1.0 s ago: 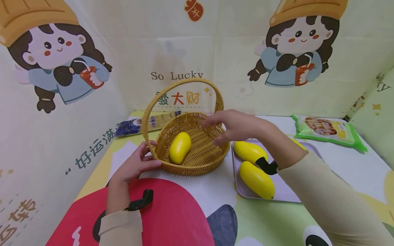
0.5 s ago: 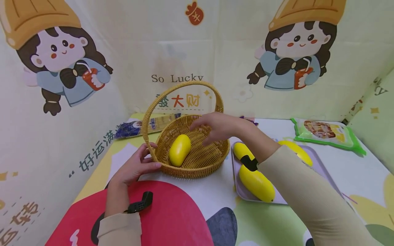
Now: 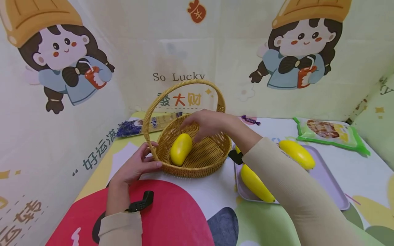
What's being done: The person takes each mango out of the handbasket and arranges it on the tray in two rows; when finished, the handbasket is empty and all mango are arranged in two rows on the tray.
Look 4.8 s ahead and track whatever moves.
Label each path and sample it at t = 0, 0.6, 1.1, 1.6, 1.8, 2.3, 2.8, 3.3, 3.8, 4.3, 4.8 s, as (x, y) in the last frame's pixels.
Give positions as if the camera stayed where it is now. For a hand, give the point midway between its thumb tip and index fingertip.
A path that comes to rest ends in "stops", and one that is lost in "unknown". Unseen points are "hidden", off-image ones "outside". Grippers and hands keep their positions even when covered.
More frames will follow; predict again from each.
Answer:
yellow mango: (181, 149) (181, 149) (180, 149) (180, 150) (181, 150) (188, 151) (185, 144) (188, 137) (198, 133) (207, 135) (226, 133)
right hand: (186, 137) (180, 140) (175, 143) (177, 148) (179, 149) (182, 152) (180, 144) (183, 137) (192, 132) (202, 132) (224, 129)

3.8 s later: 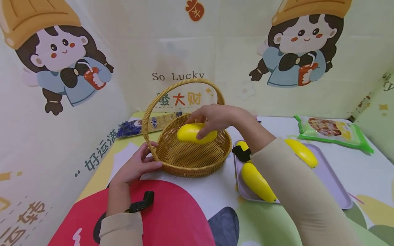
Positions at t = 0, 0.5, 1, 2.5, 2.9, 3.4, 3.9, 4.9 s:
yellow mango: (197, 133) (206, 135) (226, 133) (279, 149) (294, 156) (304, 172) (309, 181) (311, 181)
right hand: (192, 132) (201, 132) (223, 129) (276, 144) (290, 152) (302, 166) (308, 176) (311, 175)

